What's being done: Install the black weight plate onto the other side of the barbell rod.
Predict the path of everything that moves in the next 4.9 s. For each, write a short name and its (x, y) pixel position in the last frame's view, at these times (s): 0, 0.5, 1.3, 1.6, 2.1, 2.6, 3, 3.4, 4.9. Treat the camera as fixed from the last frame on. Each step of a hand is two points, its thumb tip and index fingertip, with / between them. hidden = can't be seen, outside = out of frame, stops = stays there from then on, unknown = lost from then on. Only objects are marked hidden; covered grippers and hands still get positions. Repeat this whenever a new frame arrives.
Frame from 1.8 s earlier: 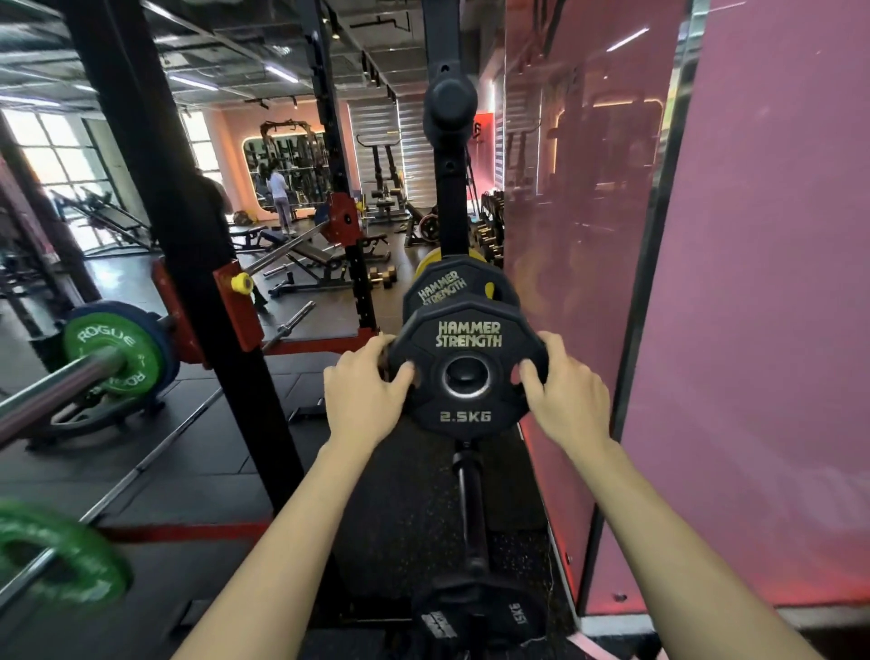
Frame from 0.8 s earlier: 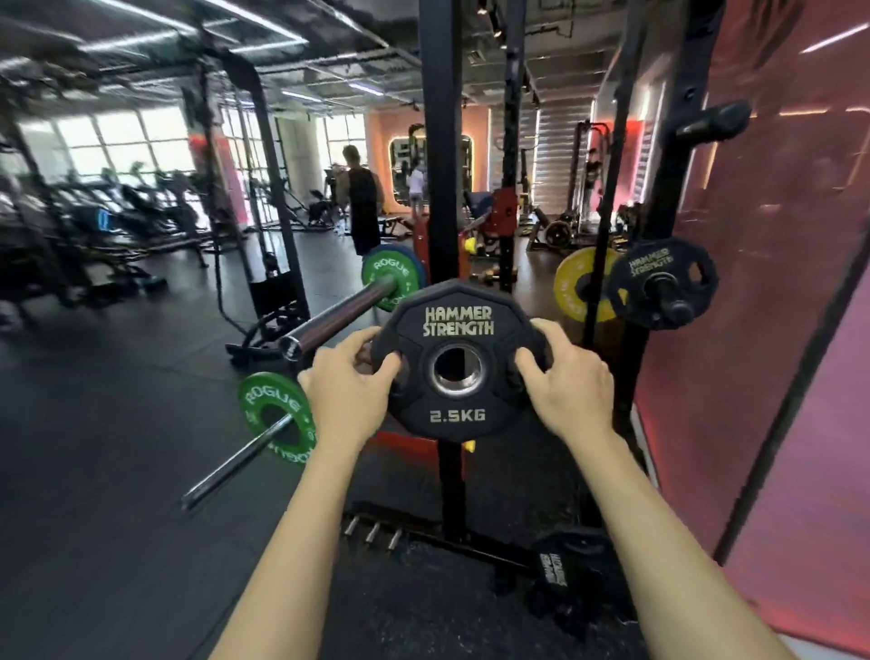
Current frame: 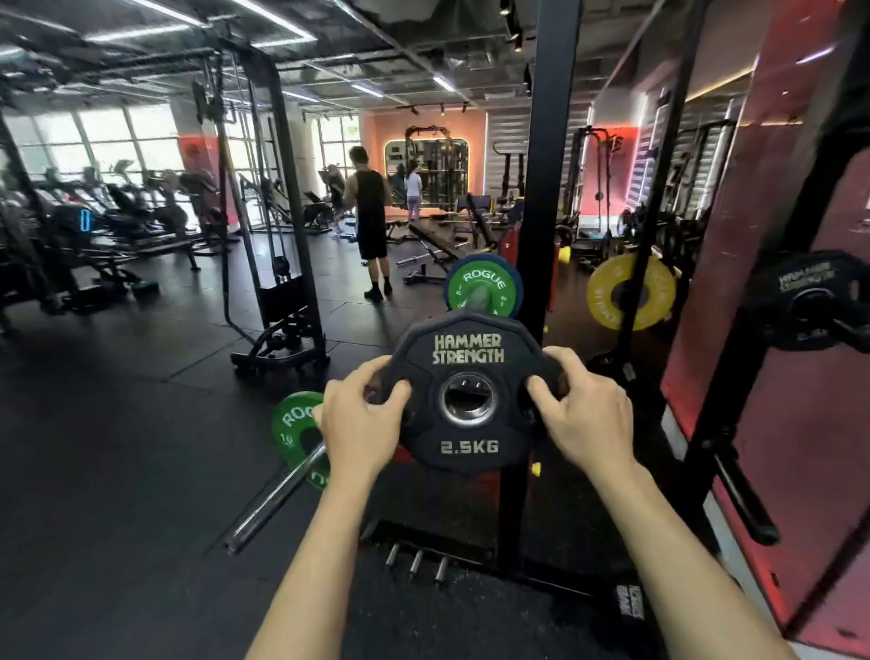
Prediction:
black 2.5 kg weight plate: (468, 395) (458, 395) (446, 389) (446, 388) (439, 385) (452, 364) (463, 340) (478, 313) (483, 300)
left hand: (403, 376)/(395, 357) (395, 370)/(390, 348) (376, 370)/(378, 349) (379, 375)/(372, 350) (395, 376)/(373, 353) (412, 347)/(391, 339) (430, 325)/(407, 323) (452, 296)/(432, 297) (411, 329)/(408, 319)
right hand: (528, 375)/(537, 350) (503, 378)/(517, 355) (482, 381)/(497, 357) (482, 383)/(498, 355) (447, 386)/(488, 353) (459, 355)/(498, 331) (474, 328)/(510, 307) (490, 300)/(521, 288) (478, 338)/(506, 313)

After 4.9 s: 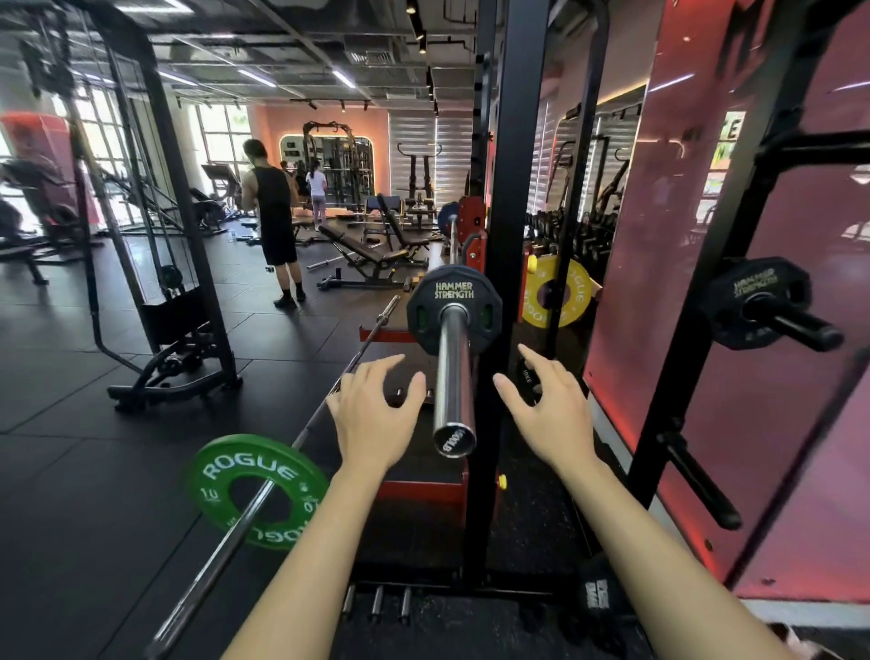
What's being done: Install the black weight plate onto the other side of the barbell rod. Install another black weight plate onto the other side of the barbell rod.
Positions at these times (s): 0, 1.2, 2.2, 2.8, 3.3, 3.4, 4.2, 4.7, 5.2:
black 2.5 kg weight plate: (756, 303) (756, 303) (756, 303) (756, 303) (756, 304) (760, 303) outside outside outside
left hand: (419, 373)/(405, 357) outside (830, 337)/(777, 317) (724, 309)/(693, 283) (721, 309)/(696, 301) (725, 308)/(702, 301) (826, 351)/(805, 334) outside (838, 574)/(799, 530)
right hand: (502, 376)/(524, 342) outside outside (813, 295)/(821, 274) (800, 296)/(800, 278) (804, 296)/(804, 281) outside outside outside

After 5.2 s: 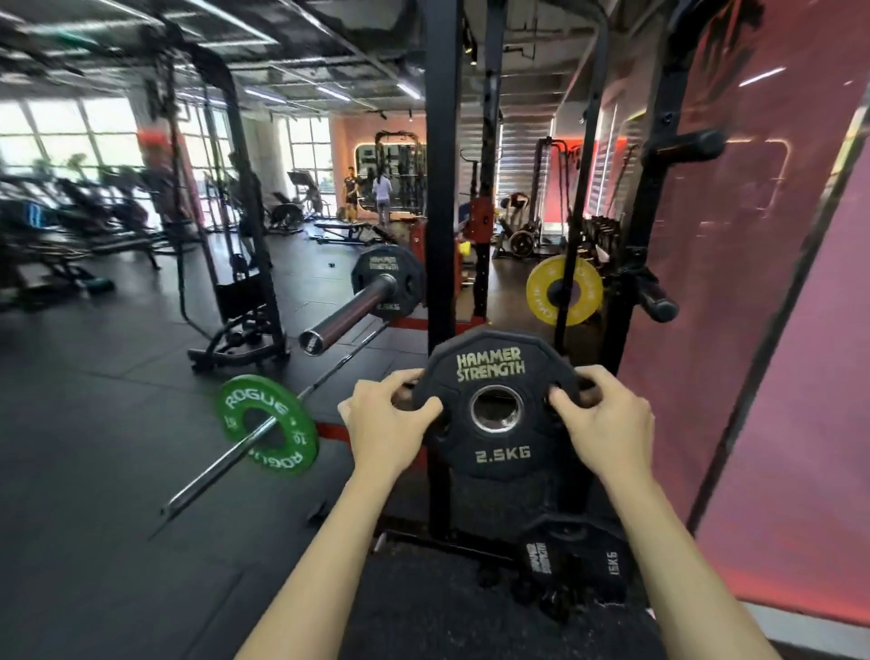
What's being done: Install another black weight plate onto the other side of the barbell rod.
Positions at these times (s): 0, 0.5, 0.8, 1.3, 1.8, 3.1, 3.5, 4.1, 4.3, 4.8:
black 2.5 kg weight plate: (496, 406) (319, 397) (289, 359) (315, 345) (321, 346) (315, 344) (320, 342) (348, 322) (363, 308) (390, 287)
left hand: (437, 396)/(431, 375) (261, 393)/(252, 374) (233, 350)/(235, 334) (269, 333)/(268, 318) (273, 337)/(273, 322) (273, 325)/(269, 320) (281, 325)/(273, 319) (313, 301)/(304, 303) (333, 290)/(322, 292) (367, 271)/(355, 264)
right hand: (551, 385)/(567, 375) (354, 366)/(372, 358) (320, 337)/(339, 331) (338, 325)/(355, 321) (344, 335)/(361, 324) (306, 320)/(348, 323) (311, 319)/(352, 323) (344, 298)/(376, 307) (363, 287)/(393, 295) (395, 272)/(427, 273)

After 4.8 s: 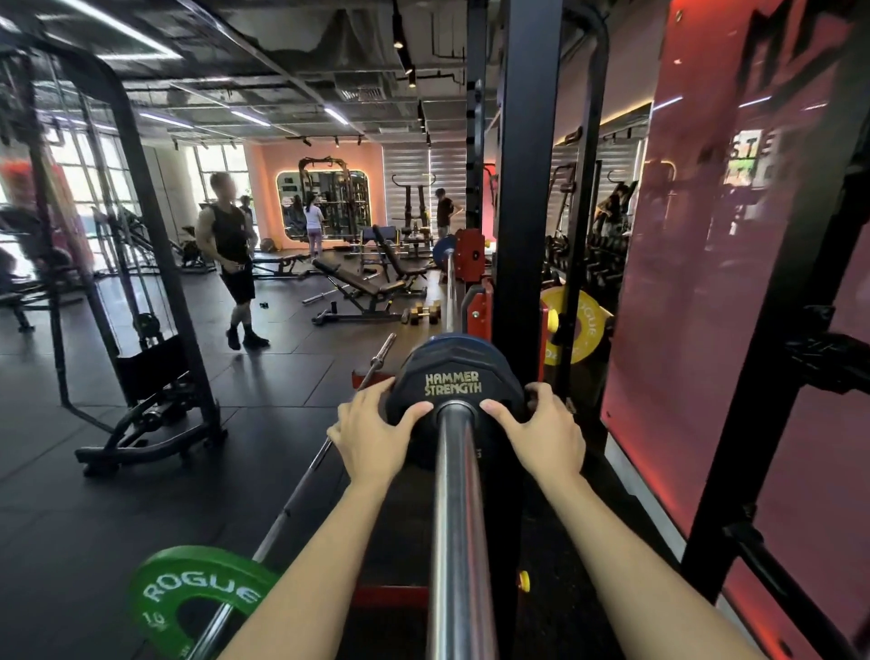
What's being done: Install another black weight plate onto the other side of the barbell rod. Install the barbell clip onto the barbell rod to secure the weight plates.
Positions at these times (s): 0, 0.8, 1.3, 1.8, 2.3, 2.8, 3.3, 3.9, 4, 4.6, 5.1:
black barbell clip: (829, 362) (829, 362) (829, 362) (829, 362) (829, 362) (829, 362) (829, 362) (829, 362) (831, 361) outside outside
left hand: (427, 396)/(394, 378) (406, 534)/(365, 500) outside unknown
right hand: (488, 397)/(530, 384) (497, 510)/(530, 467) outside unknown

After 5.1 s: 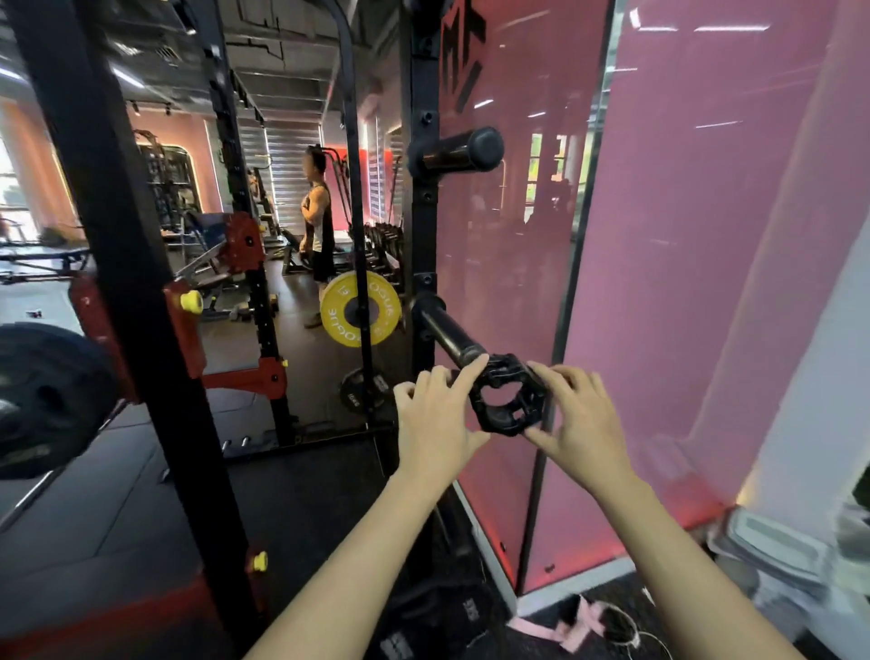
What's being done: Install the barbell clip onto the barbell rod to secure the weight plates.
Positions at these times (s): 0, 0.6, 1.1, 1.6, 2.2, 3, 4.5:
black barbell clip: (507, 395) (510, 545) outside outside outside outside outside
left hand: (489, 433)/(476, 357) (487, 613)/(457, 490) outside outside outside outside outside
right hand: (528, 435)/(536, 366) (531, 618)/(541, 498) outside/(231, 632) outside outside outside outside

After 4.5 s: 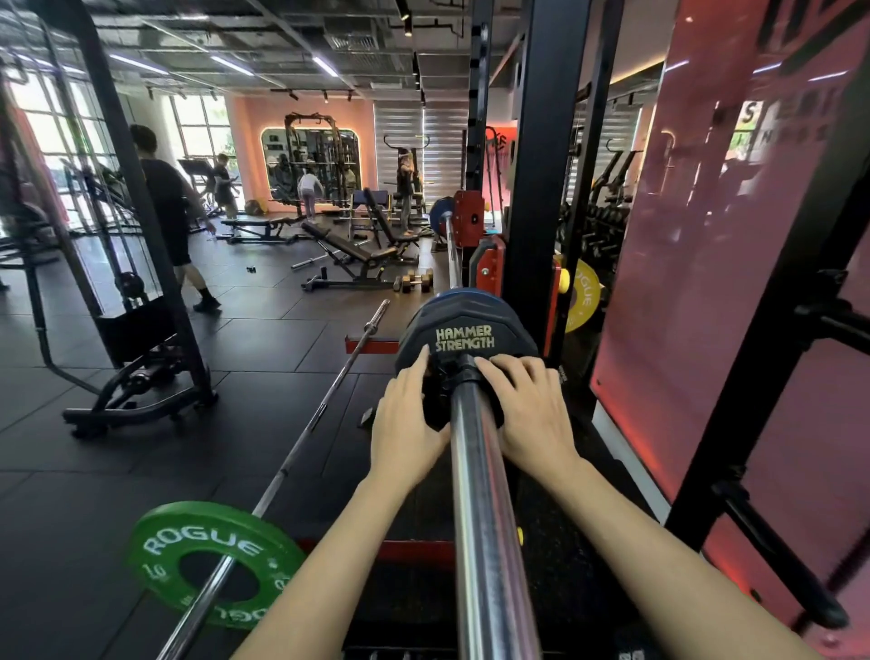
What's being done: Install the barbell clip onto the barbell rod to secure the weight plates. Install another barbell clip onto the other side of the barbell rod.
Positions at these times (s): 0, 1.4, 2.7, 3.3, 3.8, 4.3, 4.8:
left hand: (463, 412)/(426, 350) (444, 417)/(448, 353) (441, 459)/(420, 377) outside/(367, 585) unknown
right hand: (484, 412)/(486, 359) (485, 423)/(485, 341) (506, 451)/(534, 374) outside/(645, 614) unknown

